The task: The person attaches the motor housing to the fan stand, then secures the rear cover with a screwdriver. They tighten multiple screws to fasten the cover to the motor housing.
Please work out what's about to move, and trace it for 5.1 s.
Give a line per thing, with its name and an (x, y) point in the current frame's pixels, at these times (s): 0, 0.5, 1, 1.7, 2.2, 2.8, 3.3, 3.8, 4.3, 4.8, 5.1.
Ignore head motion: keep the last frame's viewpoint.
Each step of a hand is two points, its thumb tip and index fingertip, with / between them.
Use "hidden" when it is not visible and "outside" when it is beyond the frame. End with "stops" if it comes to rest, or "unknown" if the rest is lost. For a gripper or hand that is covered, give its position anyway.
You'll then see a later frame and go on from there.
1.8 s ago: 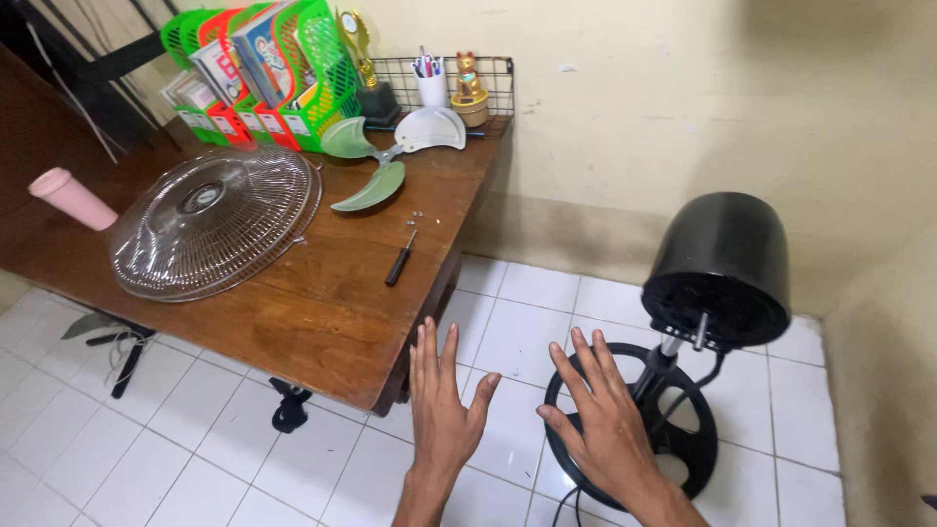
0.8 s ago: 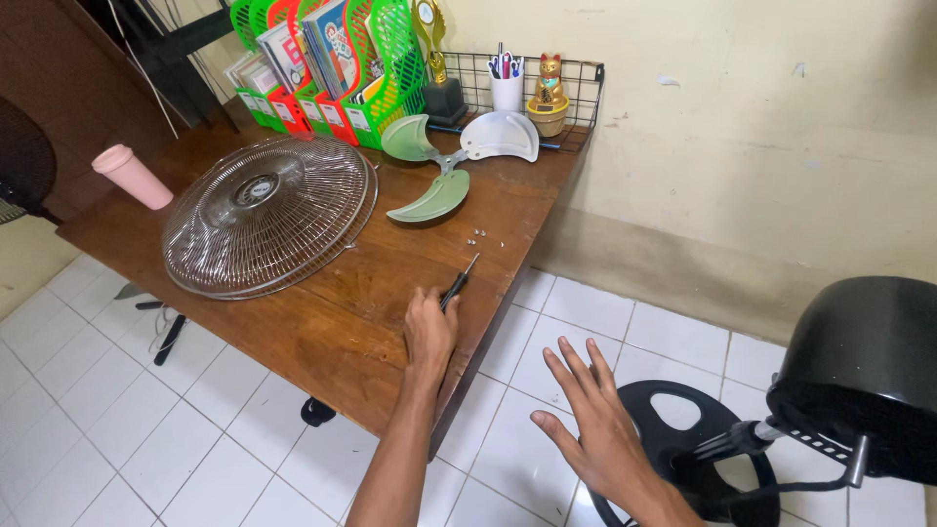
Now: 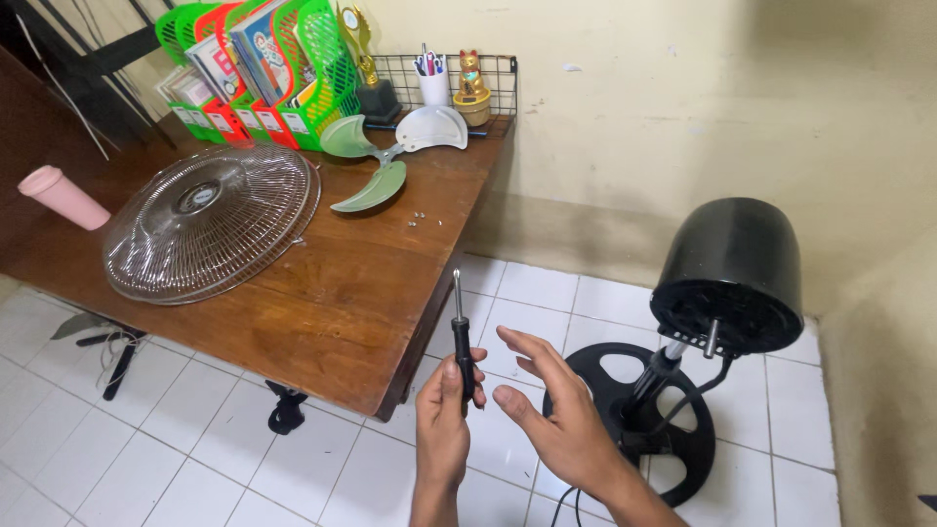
black-handled screwdriver: (461, 337) (522, 382) (543, 343) (547, 322) (543, 335) (556, 344) (569, 364) (658, 426) (784, 525) outside outside
small silver screw: hidden hidden hidden hidden hidden (411, 217) (481, 274) (605, 376) (690, 444) (682, 458) (687, 452)
left hand: (448, 363)/(485, 356) (510, 403)/(548, 421) (442, 296)/(440, 294) (417, 221)/(412, 213) (416, 220)/(412, 213) (406, 215)/(404, 211) (429, 241)/(429, 246) (592, 361)/(603, 368) (678, 435)/(690, 439) (672, 452)/(682, 457) (676, 448)/(685, 451)
right hand: (496, 391)/(500, 334) (534, 395)/(518, 377) (547, 358)/(541, 337) (555, 338)/(550, 325) (550, 349)/(547, 338) (564, 360)/(560, 346) (581, 380)/(575, 363) (669, 450)/(664, 421) outside/(773, 506) outside outside

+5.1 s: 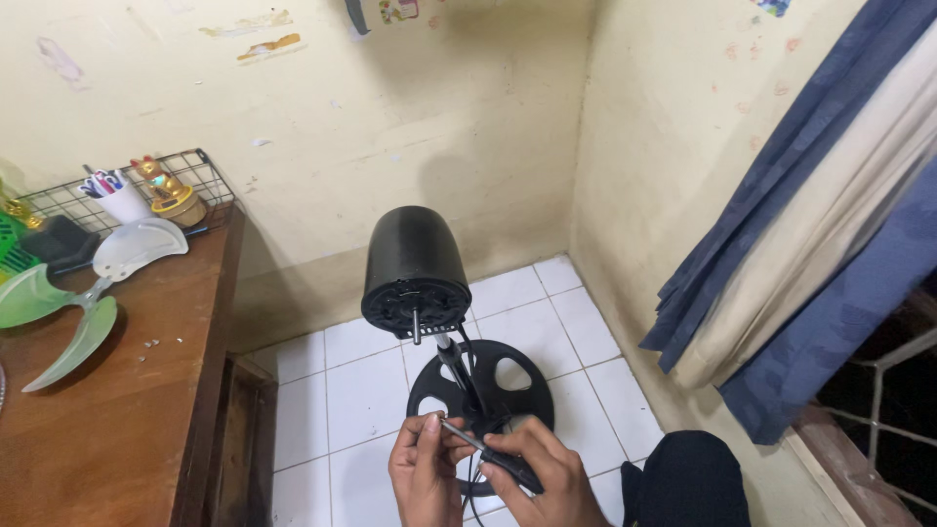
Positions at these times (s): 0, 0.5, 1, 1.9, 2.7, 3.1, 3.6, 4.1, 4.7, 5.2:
black-handled screwdriver: (492, 455) (489, 442) (456, 408) (462, 367) (435, 334) (431, 330) (423, 327) (431, 325) (436, 325) (444, 324)
small silver screw: (441, 419) (449, 403) (431, 364) (433, 326) (409, 304) (405, 300) hidden hidden hidden hidden
left hand: (431, 422)/(441, 419) (440, 405)/(450, 403) (432, 373)/(436, 364) (435, 331)/(436, 325) (421, 322)/(415, 303) (421, 322)/(413, 306) (380, 254)/(381, 222) (377, 260)/(376, 230) (375, 263)/(374, 235) (387, 265)/(380, 240)
right hand: (491, 471)/(493, 444) (488, 454)/(485, 427) (459, 419)/(458, 391) (459, 374)/(460, 351) (432, 342)/(430, 325) (425, 337)/(428, 322) (432, 347)/(428, 311) (436, 346)/(442, 317) (434, 342)/(446, 327) (442, 345)/(456, 314)

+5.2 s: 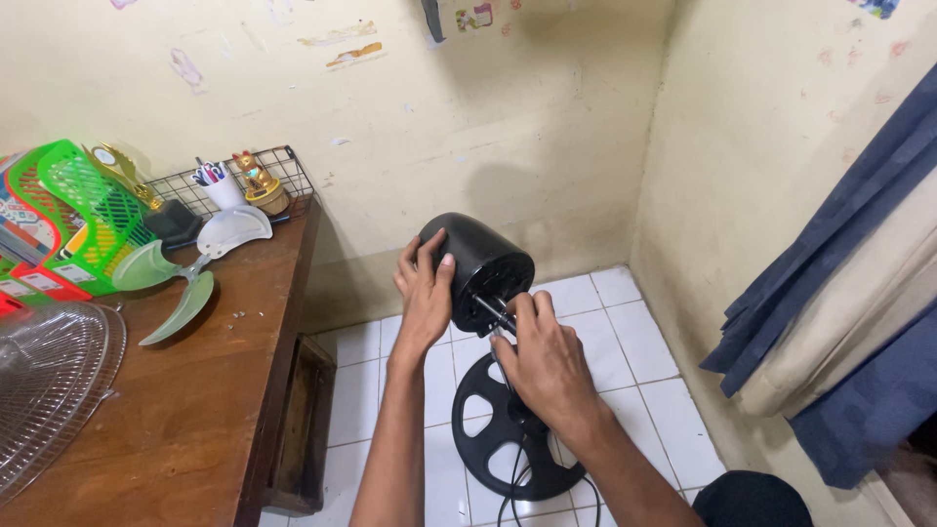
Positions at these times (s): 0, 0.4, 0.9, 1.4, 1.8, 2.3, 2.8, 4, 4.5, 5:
black-handled screwdriver: (501, 319) (501, 315) (500, 320) (498, 321) (498, 318) (504, 320) (550, 351) (462, 417) (366, 416) (262, 383)
left hand: (447, 259)/(441, 234) (450, 258)/(430, 235) (444, 258)/(428, 227) (444, 259)/(427, 228) (444, 259)/(426, 229) (444, 259)/(423, 228) (430, 335)/(421, 313) (470, 438)/(459, 413) (376, 427)/(360, 405) (268, 389)/(255, 374)
right hand: (497, 339)/(513, 310) (502, 330)/(516, 324) (501, 336)/(511, 319) (497, 339)/(511, 315) (498, 326)/(512, 328) (506, 320)/(513, 322) (561, 367)/(552, 345) (483, 451)/(476, 419) (384, 444)/(376, 411) (285, 401)/(274, 376)

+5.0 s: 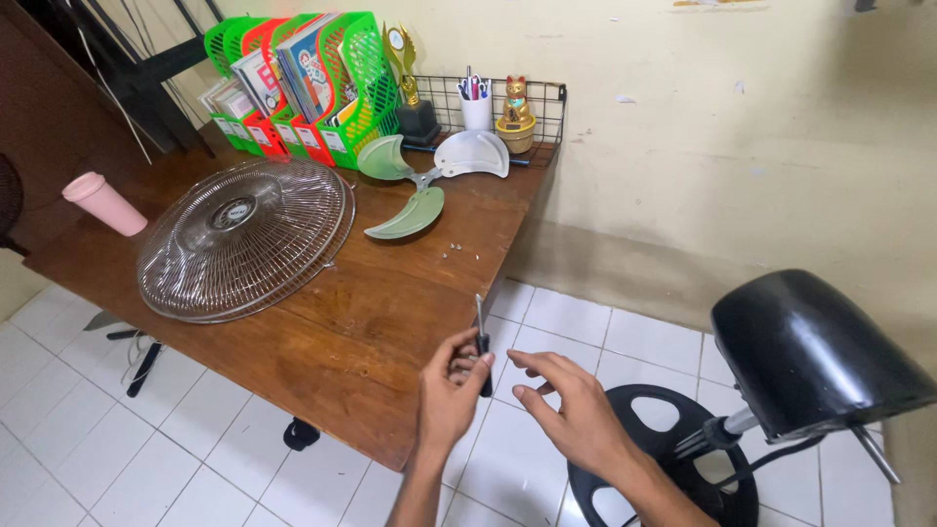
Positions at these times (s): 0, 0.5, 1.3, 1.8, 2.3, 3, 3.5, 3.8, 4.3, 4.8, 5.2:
black-handled screwdriver: (483, 346) (435, 297) (437, 295) (438, 294) (434, 309) stops
black fan motor housing: (813, 354) (813, 354) (813, 354) (813, 354) (813, 354) (813, 354) (813, 354) (813, 354) (790, 348) stops
small silver screw: (444, 255) (444, 255) (444, 262) (445, 267) (535, 368) outside outside outside (880, 431) hidden hidden
left hand: (490, 358)/(479, 332) (435, 305)/(428, 291) (438, 302)/(425, 287) (448, 303)/(428, 286) (434, 305)/(421, 296) outside outside (818, 474)/(716, 382) (796, 422)/(724, 349) (797, 422)/(734, 351) (800, 424)/(728, 355)
right hand: (518, 392)/(512, 355) (481, 291)/(479, 281) (449, 251)/(448, 247) (447, 268)/(449, 267) (544, 362)/(532, 371) outside outside outside (886, 444)/(888, 431) (883, 447)/(891, 431) (867, 441)/(879, 430)

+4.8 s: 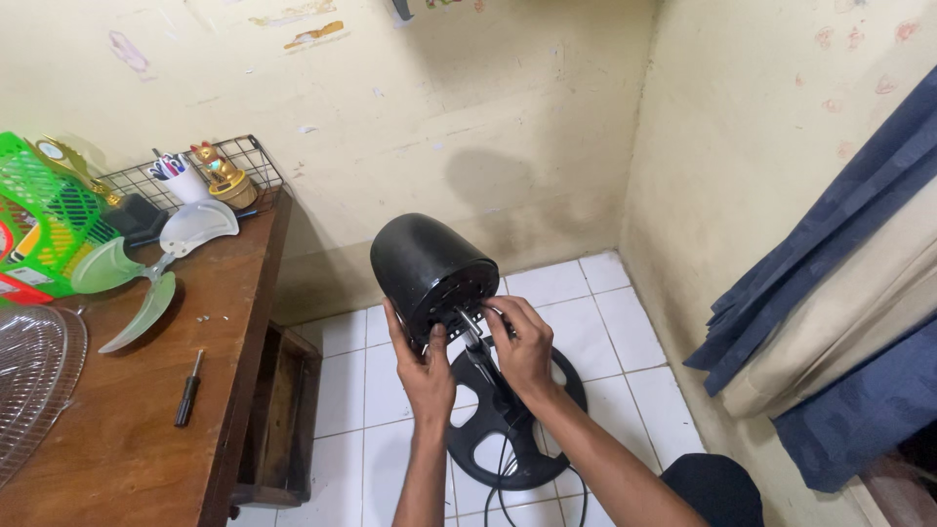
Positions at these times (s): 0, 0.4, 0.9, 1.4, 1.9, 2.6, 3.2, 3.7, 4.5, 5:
left hand: (438, 325)/(384, 298) (439, 325)/(386, 303) (439, 325)/(387, 303) (439, 326)/(388, 304) (440, 326)/(389, 307) (442, 327)/(389, 307) (443, 328)/(390, 307) (441, 327)/(389, 308) (443, 328)/(390, 309) (436, 340)/(383, 318)
right hand: (490, 311)/(489, 299) (484, 312)/(486, 301) (487, 308)/(488, 300) (485, 308)/(486, 299) (486, 306)/(489, 298) (484, 305)/(488, 298) (482, 300)/(490, 301) (479, 302)/(486, 301) (482, 302)/(484, 301) (483, 331)/(491, 316)

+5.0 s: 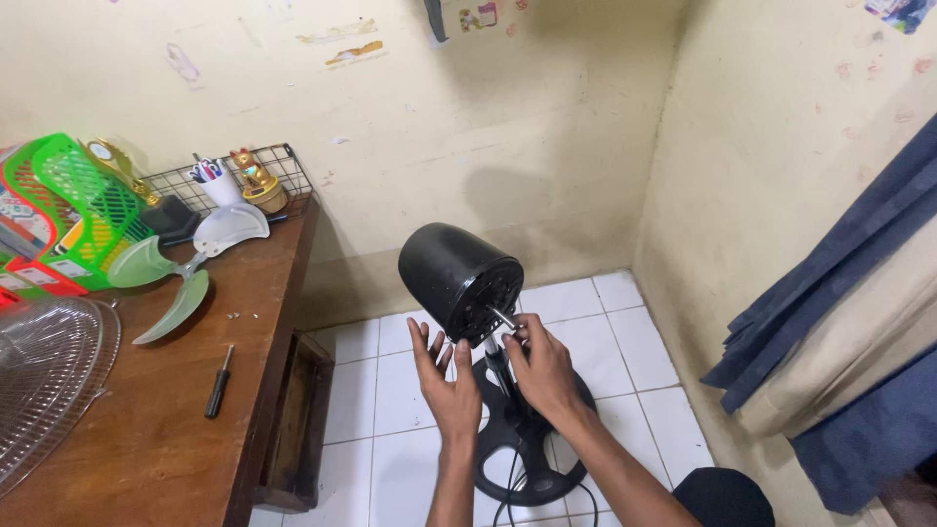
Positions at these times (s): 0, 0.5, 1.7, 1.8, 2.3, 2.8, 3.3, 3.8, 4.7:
black-handled screwdriver: (220, 384) (220, 384) (210, 386) (211, 385) (222, 387) (413, 408) (578, 352) (556, 342) (542, 341)
left hand: (464, 343)/(412, 320) (371, 421)/(331, 401) (229, 402)/(203, 398) (227, 403)/(205, 402) (221, 415)/(215, 411) (412, 449)/(413, 426) (500, 354)/(490, 327) (494, 271)/(490, 249) (491, 278)/(489, 260)
right hand: (508, 337)/(516, 323) (413, 434)/(414, 395) (258, 429)/(244, 404) (259, 430)/(249, 406) (277, 437)/(280, 407) (411, 440)/(401, 419) (584, 373)/(577, 362) (559, 349)/(558, 339) (550, 356)/(553, 341)

